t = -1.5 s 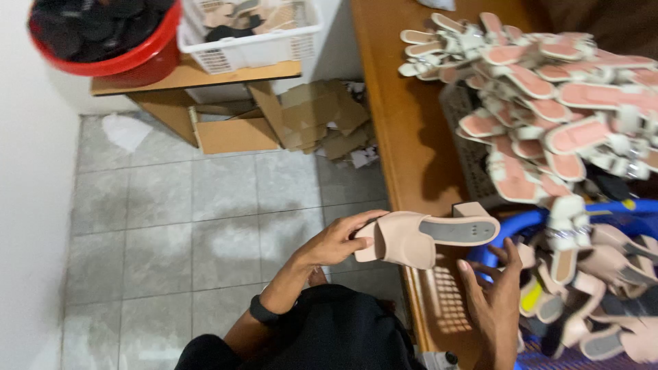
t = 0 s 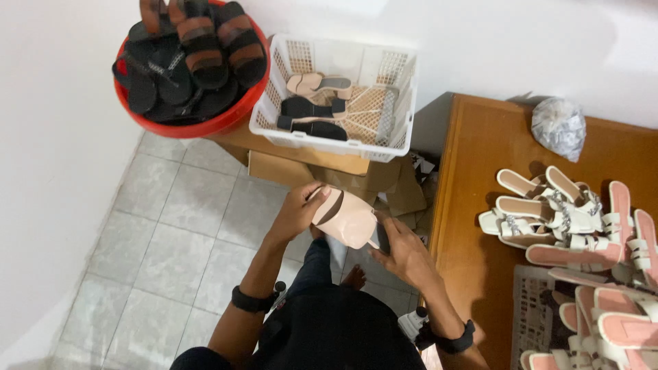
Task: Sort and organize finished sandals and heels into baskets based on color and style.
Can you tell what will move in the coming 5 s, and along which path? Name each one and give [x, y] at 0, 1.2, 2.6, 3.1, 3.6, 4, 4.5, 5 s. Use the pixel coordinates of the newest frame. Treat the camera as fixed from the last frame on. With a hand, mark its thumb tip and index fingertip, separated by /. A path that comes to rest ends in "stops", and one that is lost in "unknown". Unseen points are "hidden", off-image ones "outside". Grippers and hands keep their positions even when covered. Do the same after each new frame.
beige block-heel mule sandal: [352, 221] [360, 102] [356, 122] stops
left hand: [327, 190]/[332, 195] [333, 157]/[338, 151] [338, 100]/[356, 112] [403, 195]/[421, 215] outside outside outside outside
right hand: [370, 257]/[381, 214] [350, 126]/[368, 127] [382, 139]/[399, 129] [422, 284]/[448, 267] outside outside outside outside

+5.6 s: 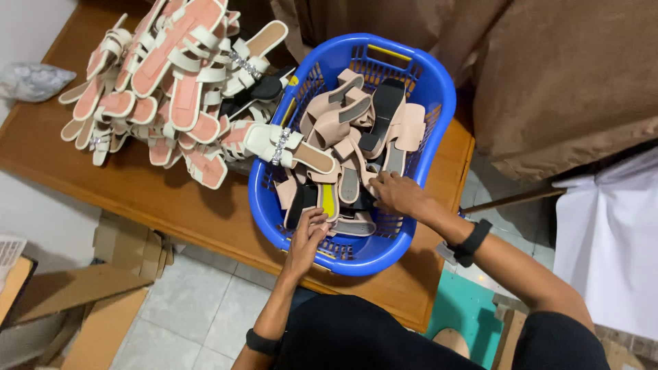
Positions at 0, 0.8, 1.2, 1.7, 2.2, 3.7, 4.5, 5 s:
beige cross-strap heeled sandal: [362, 166] [370, 180] [327, 251] [193, 341] outside outside outside outside
left hand: [324, 226]/[321, 210] [329, 238]/[324, 224] [311, 266]/[316, 244] [179, 363]/[184, 315] outside outside outside [2, 253]/[13, 253]
right hand: [378, 205]/[376, 181] [374, 212]/[369, 200] [338, 301]/[325, 280] outside outside outside outside outside

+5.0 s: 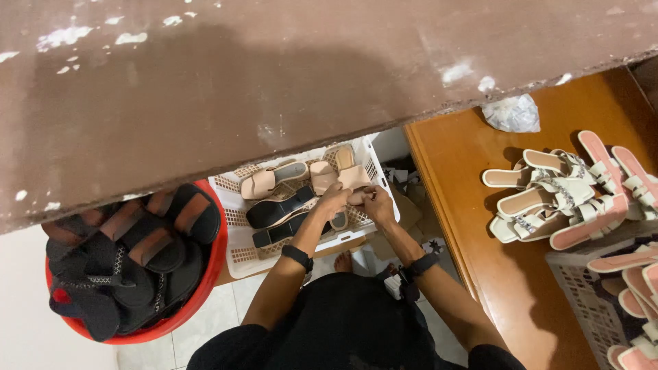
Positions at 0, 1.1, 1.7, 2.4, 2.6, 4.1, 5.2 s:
beige cross-strap heeled sandal: [352, 173] [353, 183] [361, 200] stops
left hand: [351, 189]/[350, 191] [344, 191]/[346, 188] [373, 223]/[389, 213] outside outside outside outside
right hand: [364, 196]/[363, 192] [355, 211]/[357, 193] [425, 263]/[433, 232] outside outside outside outside

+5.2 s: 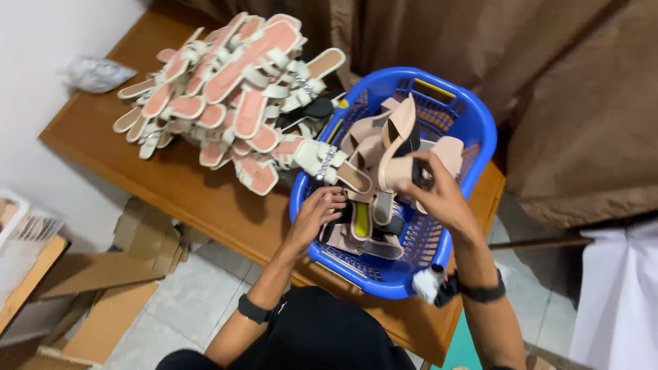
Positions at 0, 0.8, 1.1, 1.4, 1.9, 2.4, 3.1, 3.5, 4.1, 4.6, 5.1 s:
beige mule sandal with black sole: [399, 146] [221, 253] [132, 286] [25, 349] outside outside outside outside outside outside outside
left hand: [326, 194]/[338, 190] [233, 288]/[217, 254] [151, 327]/[125, 290] outside/[6, 369] outside outside outside outside outside outside outside/[6, 223]
right hand: [399, 187]/[407, 158] [262, 329]/[250, 295] [210, 331]/[206, 298] [102, 346]/[102, 310] outside outside outside outside outside outside [7, 218]/[7, 207]

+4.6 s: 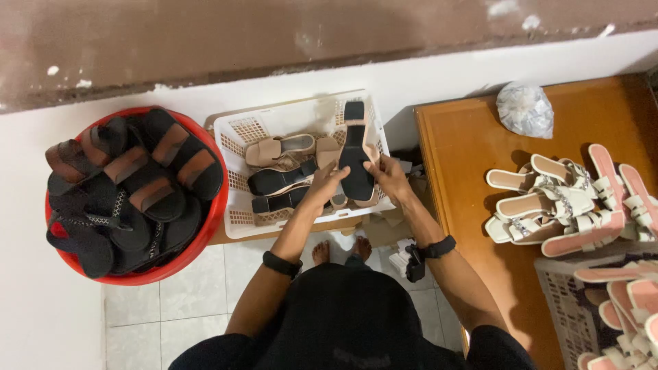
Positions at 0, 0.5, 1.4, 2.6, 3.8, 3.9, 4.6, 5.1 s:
beige mule sandal with black sole: [356, 156] [350, 157] [357, 157] [364, 171] stops
left hand: [347, 167]/[339, 159] [355, 185]/[353, 174] [351, 188]/[352, 191] [405, 271]/[424, 251] outside outside outside outside
right hand: [365, 164]/[366, 157] [359, 172]/[362, 158] [365, 187]/[376, 162] [456, 328]/[485, 297] outside outside outside outside

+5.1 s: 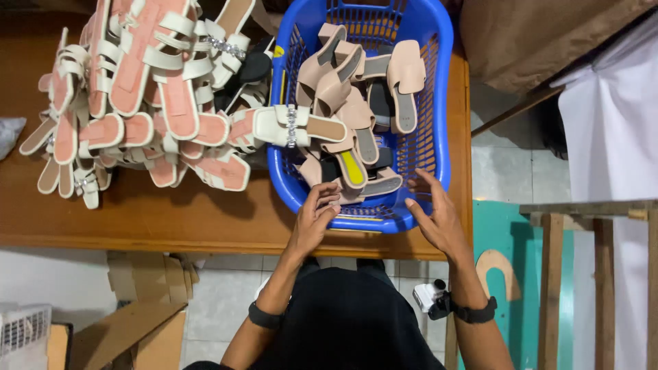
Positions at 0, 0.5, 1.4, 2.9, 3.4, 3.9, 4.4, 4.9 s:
beige heeled sandal with grey insole: [405, 82] [405, 82] [407, 106] [380, 338] outside outside outside outside
left hand: [336, 212]/[336, 188] [389, 205]/[384, 188] [402, 203]/[391, 199] outside/[301, 349] outside outside outside outside
right hand: [409, 201]/[419, 171] [433, 164]/[430, 138] [408, 146]/[402, 143] [420, 338]/[398, 337] outside outside outside outside

